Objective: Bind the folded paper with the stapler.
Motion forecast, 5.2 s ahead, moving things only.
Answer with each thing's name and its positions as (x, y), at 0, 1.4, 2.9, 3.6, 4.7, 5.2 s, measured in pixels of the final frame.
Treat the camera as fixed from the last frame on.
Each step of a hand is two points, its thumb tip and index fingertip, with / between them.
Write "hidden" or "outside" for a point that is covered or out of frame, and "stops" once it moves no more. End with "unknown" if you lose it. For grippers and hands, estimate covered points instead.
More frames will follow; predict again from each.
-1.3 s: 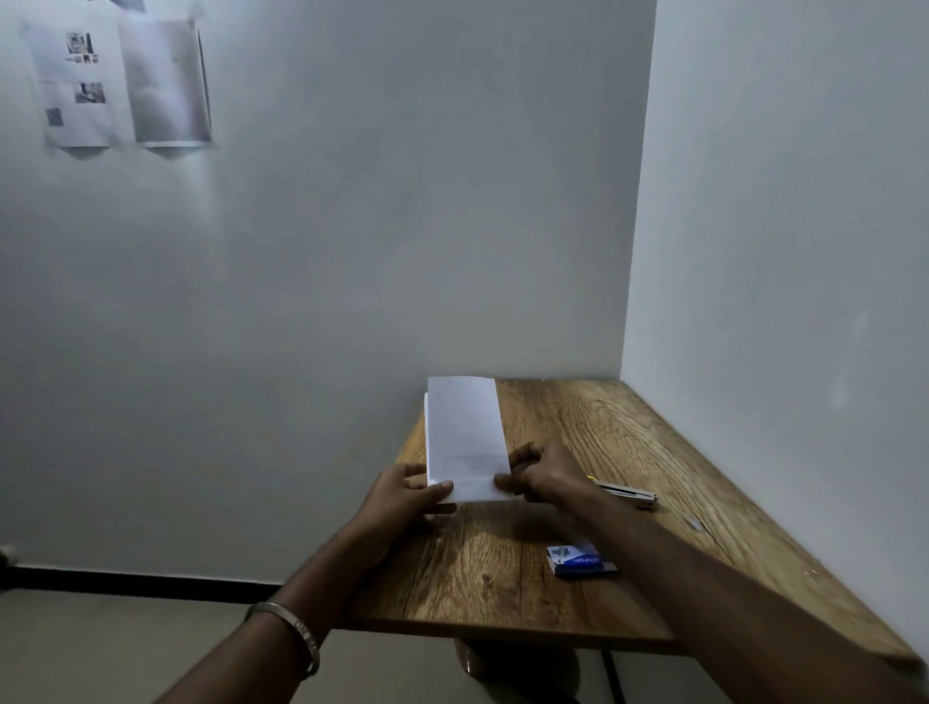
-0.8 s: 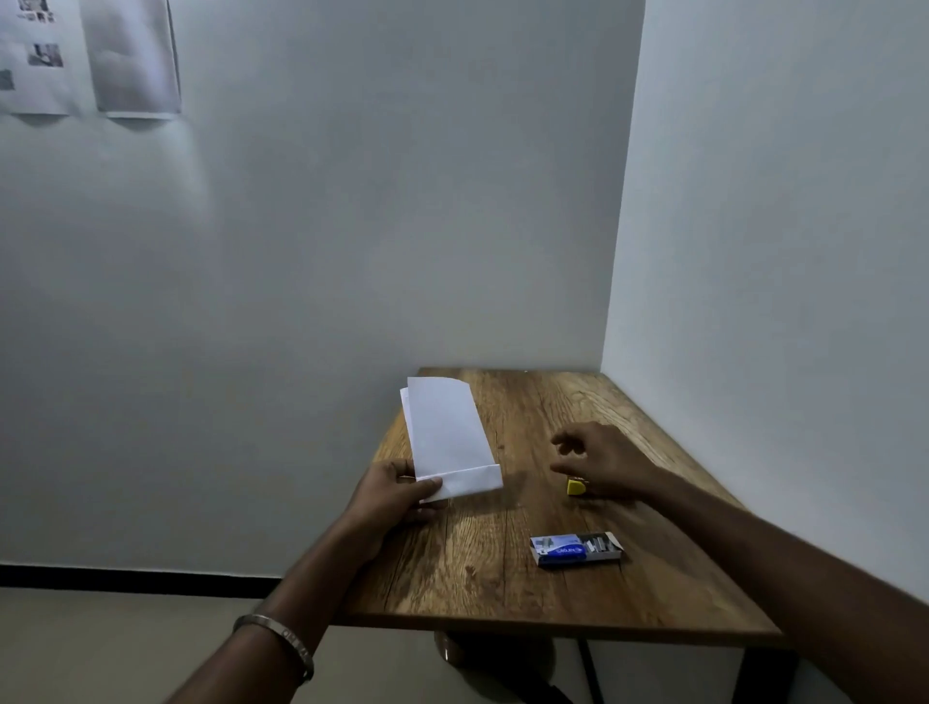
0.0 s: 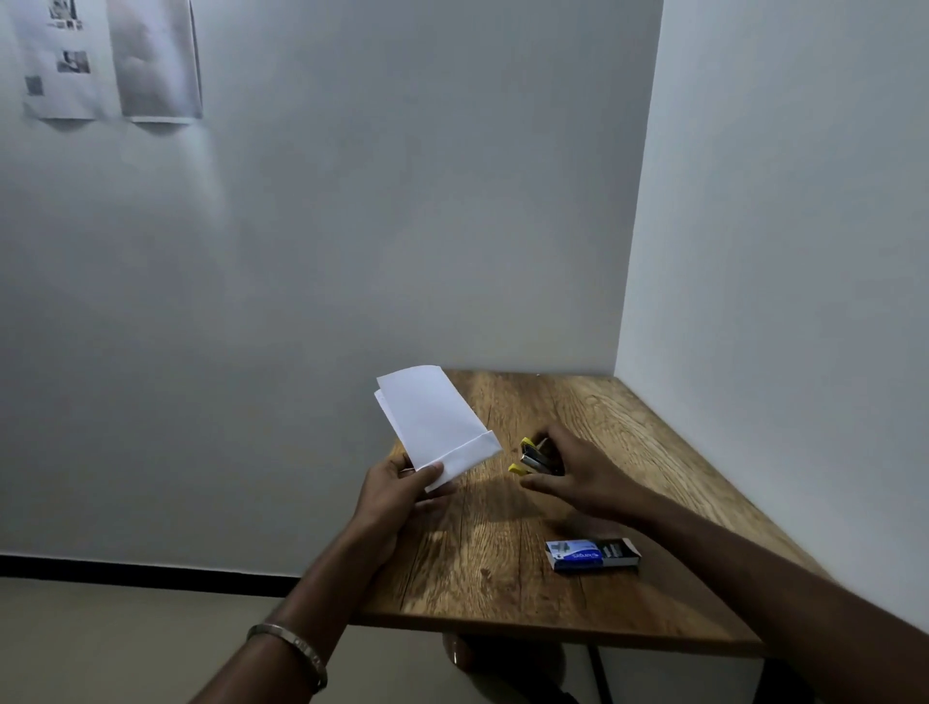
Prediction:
folded white paper: (434, 424) (433, 423) (450, 428) (457, 424) (454, 447) (455, 408)
yellow and silver stapler: (537, 459) (505, 476) (601, 488) (623, 495) stops
left hand: (440, 468)/(434, 457) (444, 469)/(439, 456) (442, 471)/(441, 460) (442, 471)/(438, 456) (442, 475)/(431, 492) (445, 432)/(438, 435)
right hand: (519, 482)/(527, 448) (474, 438)/(479, 468) (598, 505)/(592, 476) (494, 470)/(492, 463) (475, 484)/(491, 487) (473, 438)/(477, 431)

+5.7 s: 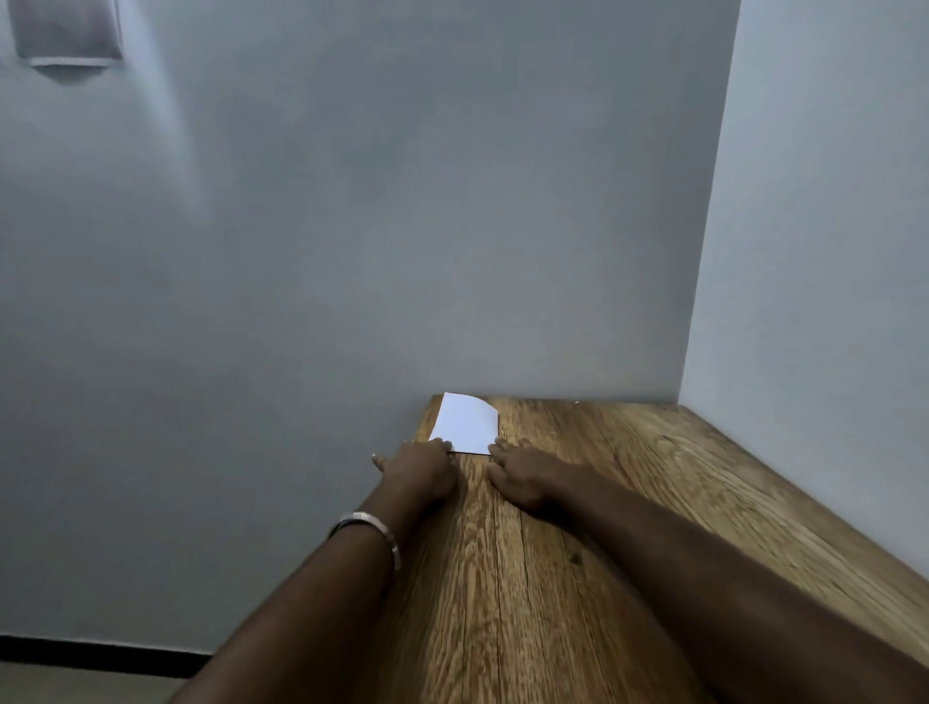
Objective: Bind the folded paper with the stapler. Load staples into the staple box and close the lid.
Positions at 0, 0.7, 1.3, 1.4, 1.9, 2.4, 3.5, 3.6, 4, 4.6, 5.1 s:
left hand: (452, 455)/(446, 447) (455, 444)/(443, 420) (469, 483)/(440, 473) (469, 493)/(435, 487) (491, 598)/(448, 588) outside outside outside outside outside outside
right hand: (488, 462)/(491, 440) (484, 454)/(499, 419) (501, 474)/(532, 448) (503, 484)/(533, 456) (540, 581)/(566, 529) outside outside outside outside outside outside

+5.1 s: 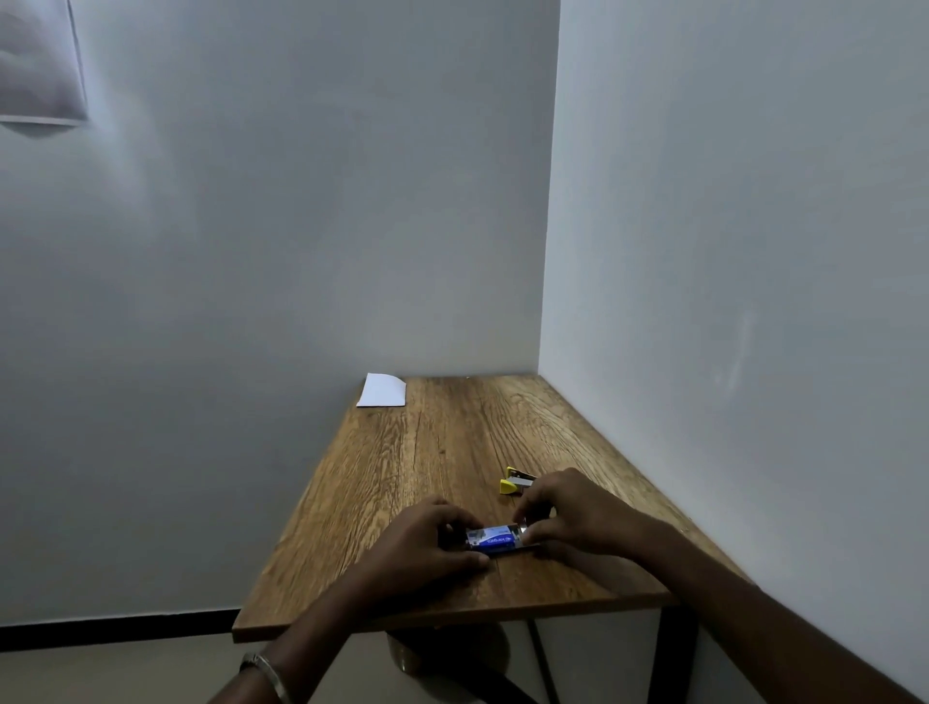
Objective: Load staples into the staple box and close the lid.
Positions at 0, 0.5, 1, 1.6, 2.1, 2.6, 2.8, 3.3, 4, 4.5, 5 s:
right hand: (518, 538)/(510, 521) (526, 524)/(516, 511) (525, 533)/(518, 523) (531, 533)/(519, 514) (523, 540)/(512, 522) (535, 538)/(527, 524) (530, 539)/(526, 528) (513, 541)/(509, 530) (510, 545)/(497, 504) (537, 490)/(542, 461) (511, 491)/(507, 463)

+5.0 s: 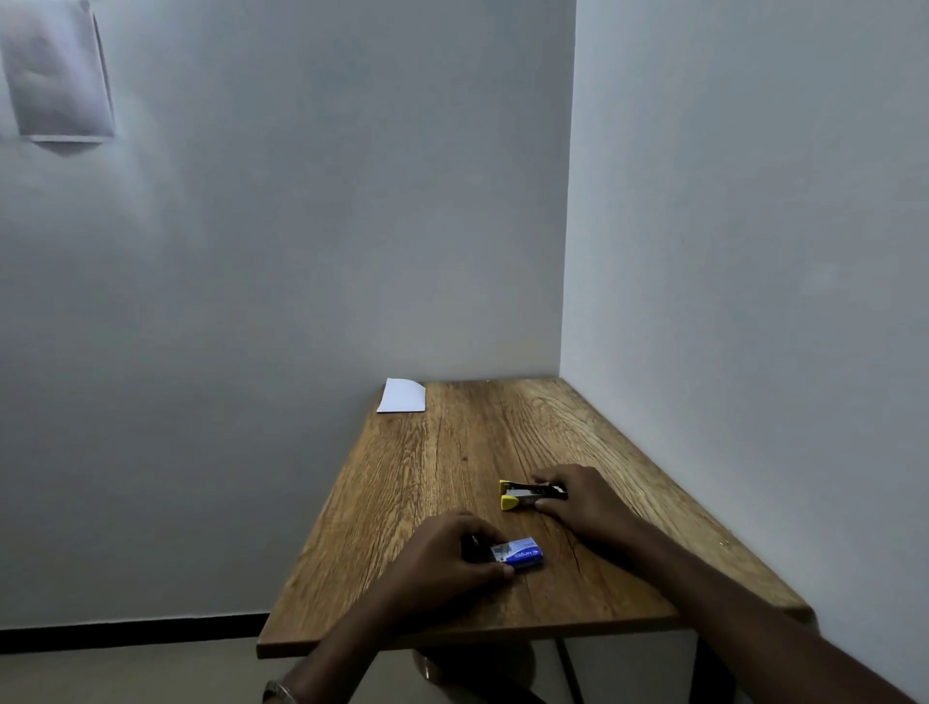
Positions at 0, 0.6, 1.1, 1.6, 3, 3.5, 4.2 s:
yellow and silver stapler: (531, 495) (547, 496) (547, 496) (541, 489) (522, 419) (512, 397) (505, 390)
blue staple box: (517, 553) (518, 548) (532, 493) (533, 485) (518, 428) (511, 403) (505, 389)
left hand: (510, 566)/(508, 535) (513, 559)/(516, 533) (526, 497)/(524, 479) (523, 485)/(524, 465) (512, 431)/(513, 419) (506, 407)/(505, 397) (498, 394)/(497, 384)
right hand: (537, 502)/(531, 472) (529, 550)/(518, 526) (543, 500)/(538, 480) (547, 493)/(542, 474) (534, 433)/(527, 423) (524, 407)/(518, 399) (515, 393)/(512, 384)

